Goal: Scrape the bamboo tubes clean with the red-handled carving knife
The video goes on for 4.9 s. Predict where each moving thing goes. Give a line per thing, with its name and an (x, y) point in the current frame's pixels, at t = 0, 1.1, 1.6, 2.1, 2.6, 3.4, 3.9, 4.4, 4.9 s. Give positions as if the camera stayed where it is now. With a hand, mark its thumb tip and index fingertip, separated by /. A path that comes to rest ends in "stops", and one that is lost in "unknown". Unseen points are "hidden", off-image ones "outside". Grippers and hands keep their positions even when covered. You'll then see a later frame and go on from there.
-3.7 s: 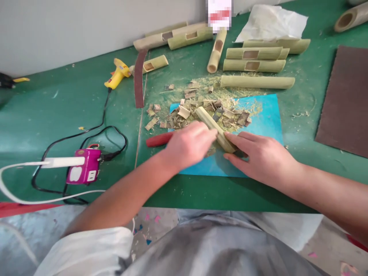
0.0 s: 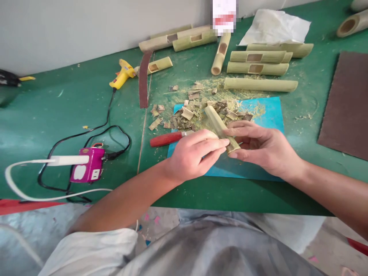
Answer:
green bamboo tube with a rectangular cutout: (222, 130) (233, 113) (237, 108) (241, 106) (239, 109) (220, 131) stops
small piece of brown sandpaper: hidden hidden (224, 137) (223, 131) (219, 131) (222, 139) (223, 150) hidden hidden
left hand: (224, 152)/(232, 148) (226, 147)/(233, 141) (223, 141)/(229, 134) (222, 136)/(227, 132) (217, 135)/(219, 132) (217, 140)/(220, 140) (223, 151)/(226, 149) (228, 157)/(231, 155) (229, 158)/(231, 155)
right hand: (232, 159)/(226, 135) (231, 150)/(229, 125) (234, 143)/(230, 120) (231, 138)/(232, 113) (229, 143)/(229, 115) (234, 155)/(221, 130) (232, 159)/(220, 137) (233, 157)/(221, 136) (231, 155)/(221, 136)

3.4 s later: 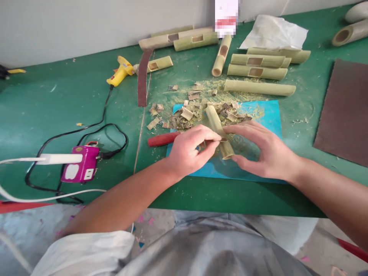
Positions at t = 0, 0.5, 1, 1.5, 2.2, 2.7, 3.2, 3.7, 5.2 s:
small piece of brown sandpaper: (222, 140) (222, 152) hidden hidden hidden hidden hidden hidden hidden
left hand: (216, 142)/(220, 142) (222, 152)/(225, 150) (227, 159)/(230, 157) (227, 160)/(230, 157) (224, 154)/(225, 151) (225, 157)/(229, 152) (219, 146)/(222, 139) (212, 137)/(216, 133) (208, 130)/(212, 126)
right hand: (233, 157)/(220, 131) (231, 160)/(219, 138) (231, 159)/(220, 137) (230, 157)/(220, 138) (229, 158)/(218, 137) (227, 160)/(221, 138) (227, 156)/(230, 147) (226, 156)/(230, 145) (229, 159)/(214, 148)

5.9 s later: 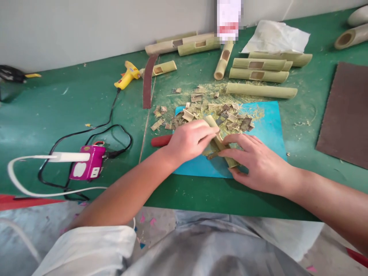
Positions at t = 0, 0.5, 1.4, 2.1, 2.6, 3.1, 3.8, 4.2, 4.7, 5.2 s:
green bamboo tube with a rectangular cutout: (221, 142) (220, 142) (224, 140) (224, 142) (222, 140) (222, 142) (229, 139) stops
small piece of brown sandpaper: hidden hidden hidden hidden hidden hidden (217, 124) (216, 124) (215, 124) (224, 132)
left hand: (213, 129)/(216, 126) (213, 130)/(216, 127) (214, 138)/(219, 130) (217, 135)/(220, 131) (215, 137)/(220, 132) (213, 132)/(218, 129) (212, 130)/(217, 125) (211, 128)/(215, 123) (212, 128)/(215, 122) (218, 132)/(221, 130)
right hand: (234, 164)/(218, 156) (234, 164)/(218, 156) (228, 158)/(228, 143) (229, 154)/(232, 156) (230, 155)/(232, 154) (228, 154)/(232, 153) (233, 152)/(239, 147) (235, 152)/(238, 142) (236, 151)/(242, 149) (236, 151)/(242, 149)

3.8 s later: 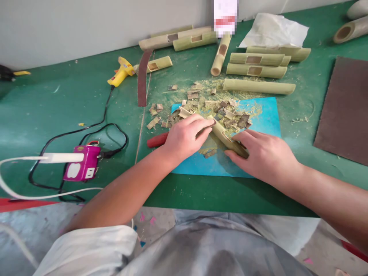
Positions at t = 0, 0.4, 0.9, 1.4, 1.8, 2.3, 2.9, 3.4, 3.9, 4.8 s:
small piece of brown sandpaper: (213, 122) (212, 122) (211, 122) (221, 130) hidden hidden hidden hidden hidden hidden
left hand: (209, 128)/(213, 123) (208, 126)/(212, 121) (208, 126)/(212, 120) (214, 131)/(218, 128) stops

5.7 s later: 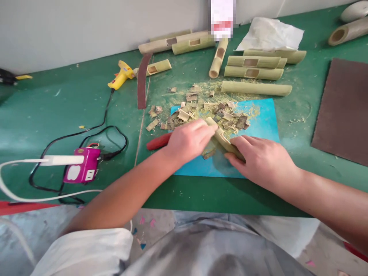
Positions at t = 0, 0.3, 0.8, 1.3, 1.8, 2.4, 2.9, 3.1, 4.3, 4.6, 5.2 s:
left hand: (214, 135)/(217, 133) (212, 134)/(215, 132) (210, 133)/(214, 130) (210, 131)/(213, 129) (212, 135)/(215, 131) (211, 132)/(214, 130) (210, 133)/(214, 130) (208, 129)/(211, 125) (209, 134)/(213, 131) (206, 132)/(210, 128) (210, 137)/(214, 133)

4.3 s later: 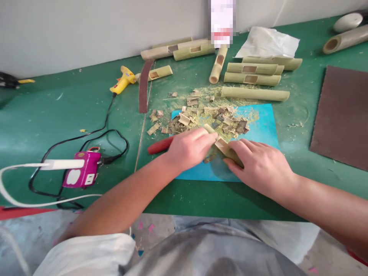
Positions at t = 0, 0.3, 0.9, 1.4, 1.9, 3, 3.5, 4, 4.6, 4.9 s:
small piece of brown sandpaper: hidden hidden hidden (212, 133) (222, 145) (220, 145) (223, 147) hidden hidden hidden
left hand: (210, 138)/(213, 134) (206, 135)/(210, 132) (210, 140)/(215, 136) (208, 137)/(212, 133) (218, 147)/(221, 146) (220, 147)/(224, 144) (221, 150)/(225, 146) (223, 152)/(227, 146) (226, 149)/(227, 146) (223, 154)/(227, 148)

